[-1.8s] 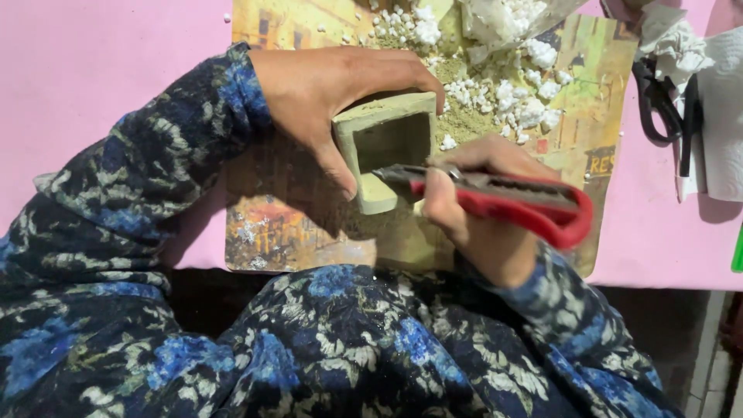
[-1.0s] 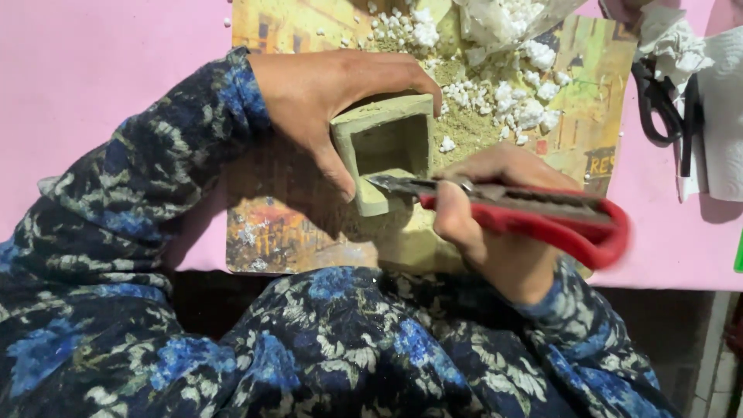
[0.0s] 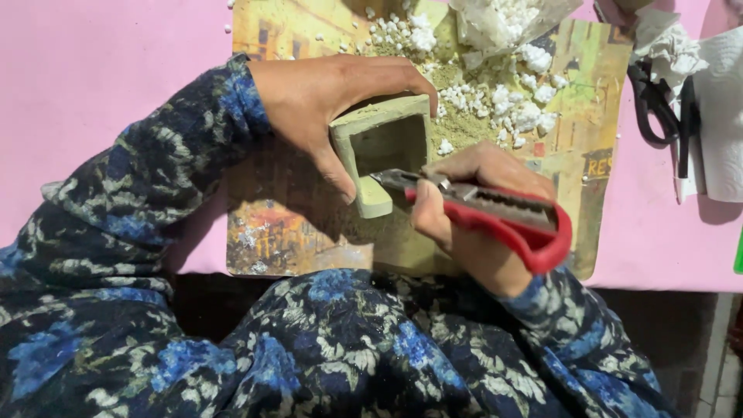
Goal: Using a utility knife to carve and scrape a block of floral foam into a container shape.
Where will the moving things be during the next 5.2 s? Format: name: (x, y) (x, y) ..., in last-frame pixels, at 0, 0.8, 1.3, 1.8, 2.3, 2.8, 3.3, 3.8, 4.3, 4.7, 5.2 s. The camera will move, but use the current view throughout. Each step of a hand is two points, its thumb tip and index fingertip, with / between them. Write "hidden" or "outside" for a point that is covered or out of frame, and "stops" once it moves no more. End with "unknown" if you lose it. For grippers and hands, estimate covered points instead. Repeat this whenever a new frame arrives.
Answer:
red utility knife: (482, 209) (465, 211) (478, 210) (476, 211) (467, 211) (472, 204) (506, 217) (520, 235) (493, 211) (518, 225) (506, 212)
right hand: (424, 184)/(444, 178) (409, 191)/(429, 177) (415, 192)/(430, 173) (414, 189)/(429, 178) (410, 196)/(426, 180) (411, 189)/(425, 171) (439, 186)/(453, 183) (437, 196)/(452, 184) (429, 192)/(445, 176) (440, 188)/(454, 183) (431, 185)/(449, 176)

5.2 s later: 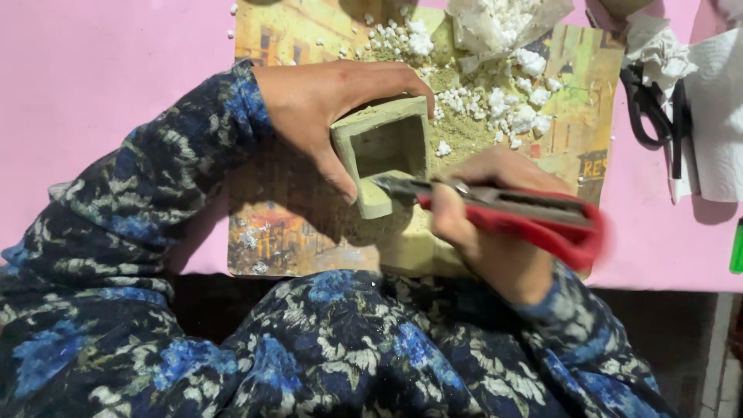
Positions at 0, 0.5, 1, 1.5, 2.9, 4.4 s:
red utility knife: (504, 211) (493, 197) (560, 248) (523, 228) (519, 182) (544, 184)
right hand: (431, 186)/(449, 177) (436, 185)/(453, 185) (472, 211)/(480, 199) (463, 193)/(469, 187) (465, 174)/(470, 173) (481, 171)/(477, 169)

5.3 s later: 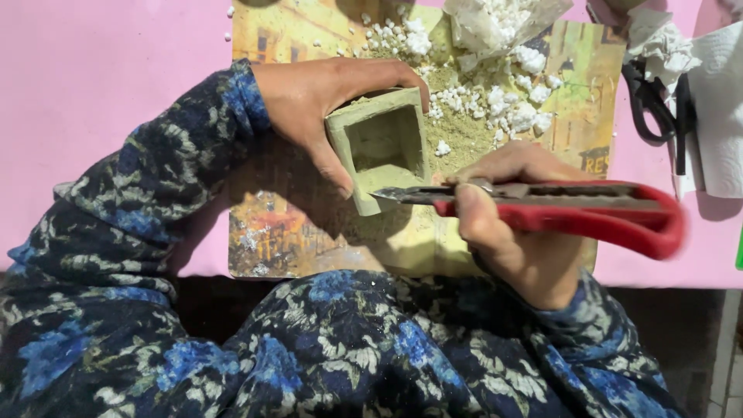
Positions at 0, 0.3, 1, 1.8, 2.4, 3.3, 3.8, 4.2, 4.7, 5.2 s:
red utility knife: (541, 209) (555, 220) (531, 213) (495, 183) (537, 180) (556, 178) (511, 166) (526, 170) (532, 157) (507, 195)
right hand: (463, 191)/(473, 184) (470, 195)/(476, 190) (457, 198)/(466, 192) (440, 177)/(455, 175) (465, 176)/(467, 180) (482, 165)/(483, 167) (464, 168)/(464, 169) (459, 166)/(464, 170) (468, 165)/(468, 169) (441, 182)/(452, 179)

